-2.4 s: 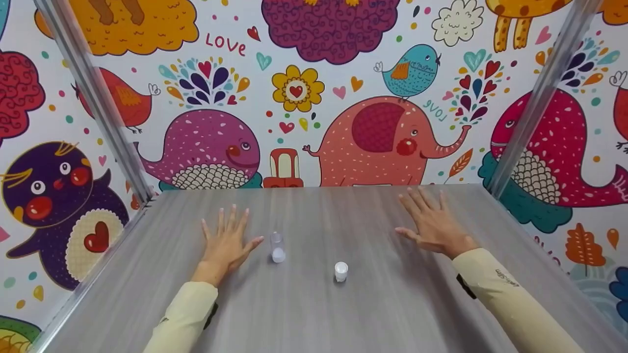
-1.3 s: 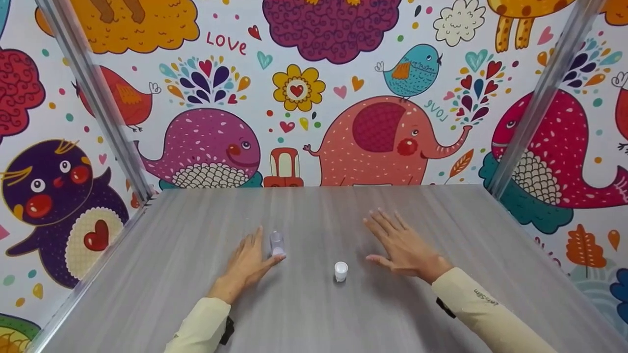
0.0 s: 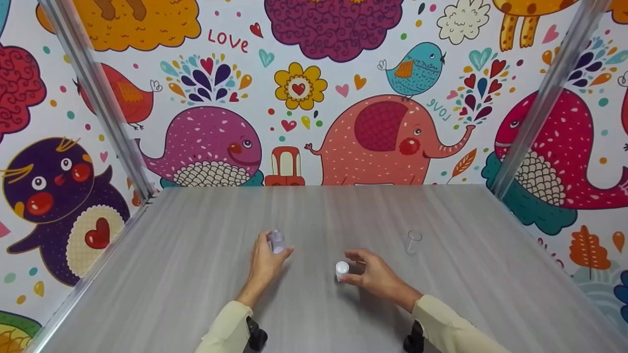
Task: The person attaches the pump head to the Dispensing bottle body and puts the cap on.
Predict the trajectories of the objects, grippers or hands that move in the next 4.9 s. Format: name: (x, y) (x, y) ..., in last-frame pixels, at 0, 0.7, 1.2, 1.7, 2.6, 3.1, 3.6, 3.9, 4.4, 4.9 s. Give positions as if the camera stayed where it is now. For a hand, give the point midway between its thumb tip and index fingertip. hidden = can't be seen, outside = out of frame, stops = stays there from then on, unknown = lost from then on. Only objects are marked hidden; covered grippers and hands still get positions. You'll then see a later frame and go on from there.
white pump head: (341, 271) (341, 270) (341, 271) (340, 269) (335, 257) (334, 248) (331, 242) (325, 238) (317, 235) (312, 230)
right hand: (341, 271) (339, 274) (339, 277) (338, 276) (332, 263) (332, 254) (327, 247) (319, 244) (311, 239) (305, 235)

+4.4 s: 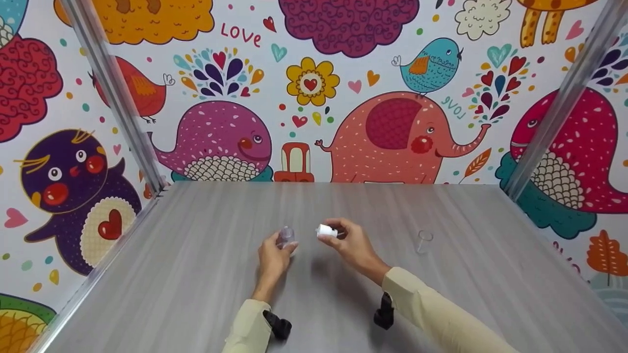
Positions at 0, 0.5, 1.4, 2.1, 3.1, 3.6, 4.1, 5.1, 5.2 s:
white pump head: (327, 232) (321, 227) (315, 222) (305, 217) (299, 216) (293, 218) (289, 218) (286, 223) (286, 224)
right hand: (320, 236) (314, 232) (310, 225) (301, 220) (295, 219) (291, 222) (287, 223) (284, 228) (284, 228)

